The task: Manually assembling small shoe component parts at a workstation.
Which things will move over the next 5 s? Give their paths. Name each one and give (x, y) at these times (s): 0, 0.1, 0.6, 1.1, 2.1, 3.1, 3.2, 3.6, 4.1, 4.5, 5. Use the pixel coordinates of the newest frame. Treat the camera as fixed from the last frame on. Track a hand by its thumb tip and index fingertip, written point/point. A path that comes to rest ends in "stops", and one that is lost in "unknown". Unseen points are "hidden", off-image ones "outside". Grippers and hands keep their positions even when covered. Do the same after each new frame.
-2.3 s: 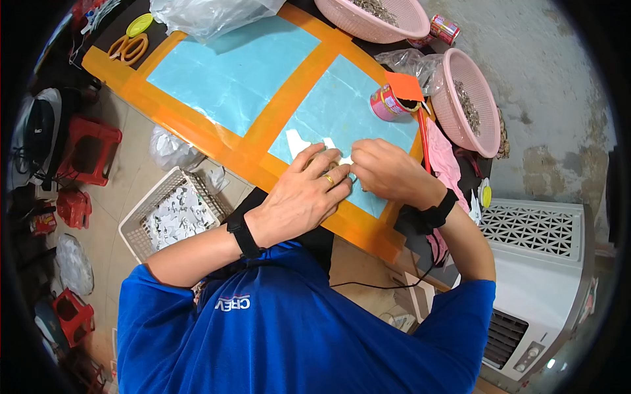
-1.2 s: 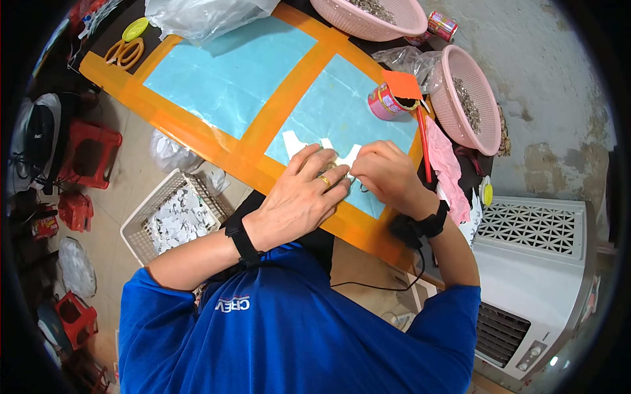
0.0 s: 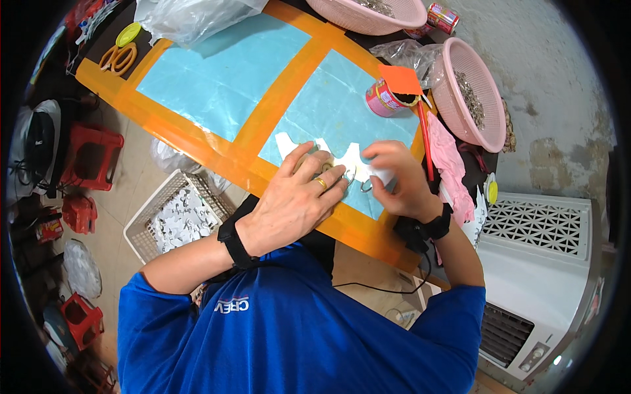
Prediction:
left hand: (328, 203)/(343, 183) (329, 204)/(344, 183) (333, 200)/(341, 183) (330, 201)/(343, 182) (330, 200)/(344, 181) (324, 191)/(341, 168) (323, 184)/(342, 163) (325, 171)/(345, 152) (323, 163)/(332, 120) (326, 171)/(362, 152) (329, 162)/(372, 140)
right hand: (372, 177)/(372, 165) (376, 170)/(380, 156) (359, 176)/(350, 169) (364, 177)/(353, 172) (368, 187)/(360, 178) (362, 193)/(362, 182) (361, 192)/(362, 182) (366, 191)/(356, 172) (356, 198)/(343, 179) stops

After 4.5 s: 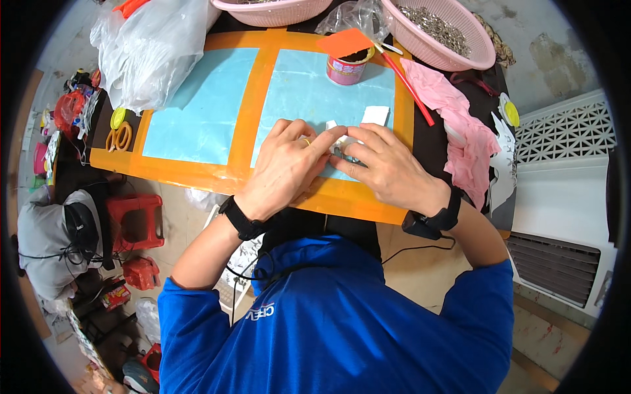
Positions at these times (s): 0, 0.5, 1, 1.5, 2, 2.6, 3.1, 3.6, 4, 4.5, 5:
left hand: (320, 157)/(342, 126) (316, 148)/(340, 111) (316, 157)/(358, 123) (320, 160)/(362, 126) (317, 160)/(347, 119) (326, 147)/(321, 142) (330, 147)/(325, 143) (330, 148)/(326, 144) (329, 147)/(326, 144) stops
right hand: (358, 171)/(338, 158) (355, 172)/(337, 160) (349, 177)/(337, 164) (346, 176)/(336, 164) (346, 177)/(340, 167) (363, 157)/(355, 151) (345, 150)/(346, 142) (343, 148)/(350, 131) (340, 150)/(344, 133) (344, 145)/(344, 133) (348, 140)/(352, 132)

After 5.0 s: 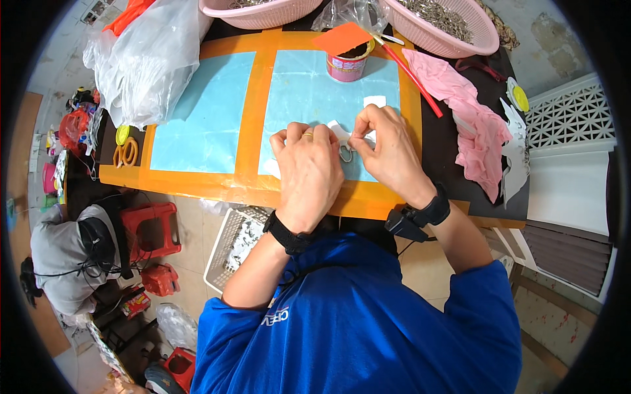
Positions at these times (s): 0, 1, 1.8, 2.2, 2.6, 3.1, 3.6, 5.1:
left hand: (333, 144)/(330, 143) (328, 147)/(322, 142) (335, 162)/(343, 147) (344, 161)/(342, 146) (344, 159)/(340, 143) (345, 159)/(339, 140) (335, 162)/(342, 142) (334, 154)/(339, 111)
right hand: (355, 138)/(359, 130) (354, 146)/(350, 135) (358, 146)/(357, 124) (361, 142)/(362, 107) (364, 137)/(366, 111) (356, 139)/(353, 101) (359, 135)/(353, 107) (379, 153)/(362, 119)

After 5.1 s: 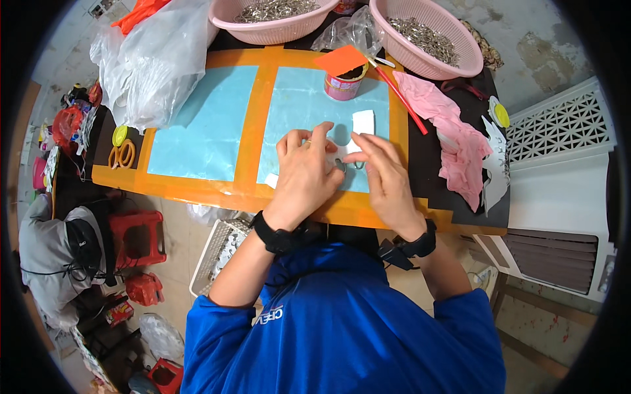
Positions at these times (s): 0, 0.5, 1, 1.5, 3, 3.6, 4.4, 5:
white shoe panel with metal rings: (335, 153) (328, 151) (332, 148) (328, 152) (320, 160) stops
left hand: (327, 166)/(334, 127) (313, 166)/(318, 146) (321, 162)/(321, 154) (309, 158)/(314, 136) (303, 165)/(303, 154) (307, 164)/(309, 140) stops
right hand: (369, 166)/(355, 134) (364, 166)/(350, 144) (366, 139)/(366, 130) (353, 140)/(354, 135) (329, 181)/(330, 170) stops

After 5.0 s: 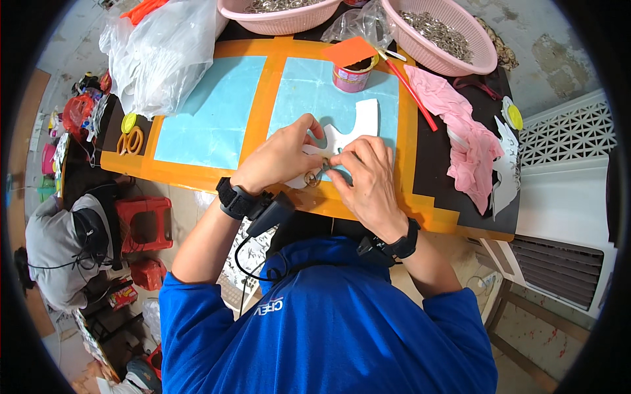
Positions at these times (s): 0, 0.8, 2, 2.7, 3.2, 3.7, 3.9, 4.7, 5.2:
white shoe panel with metal rings: (325, 151) (331, 172) (330, 172) (325, 172) (324, 175) (323, 176) (320, 174) (326, 170) (326, 170)
left hand: (317, 158)/(315, 137) (329, 170)/(329, 159) (327, 173)/(327, 153) (318, 170)/(323, 160) (311, 161)/(314, 149) (306, 160)/(307, 150) (305, 179)/(309, 170) (320, 192)/(318, 184) (321, 192)/(319, 186)
right hand: (332, 175)/(335, 165) (339, 181)/(342, 173) (342, 185)/(341, 176) (332, 184)/(327, 170) (332, 186)/(329, 173) (329, 187)/(329, 174) (330, 188)/(330, 174) (328, 159)/(328, 138) (323, 169)/(325, 158)

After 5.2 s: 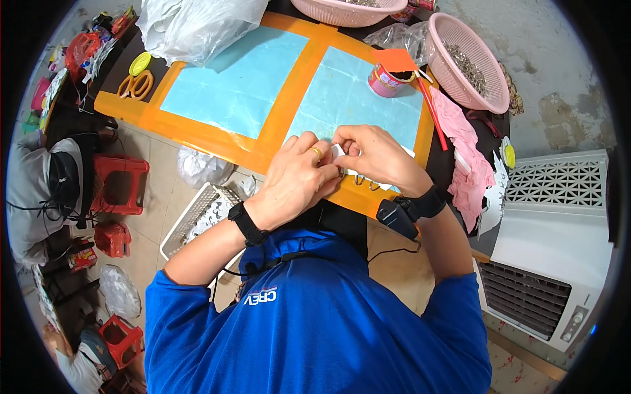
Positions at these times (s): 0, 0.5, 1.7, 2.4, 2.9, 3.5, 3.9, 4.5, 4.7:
white shoe panel with metal rings: (343, 163) (343, 162) (346, 149) (345, 146) (347, 148) (346, 148) (343, 153) (336, 153) (332, 151)
left hand: (333, 183)/(334, 176) (332, 178)/(333, 158) (334, 157)/(310, 116) (334, 154)/(316, 115) (335, 153)/(321, 116) (336, 155)/(317, 110) (335, 156)/(315, 108) (324, 158)/(306, 109) (323, 159)/(303, 109)
right hand: (340, 160)/(343, 150) (343, 158)/(345, 151) (346, 144)/(353, 137) (348, 141)/(356, 135) (347, 140)/(356, 135) (349, 139)/(357, 132) (350, 146)/(354, 134) (346, 159)/(347, 156) (337, 161)/(342, 161)

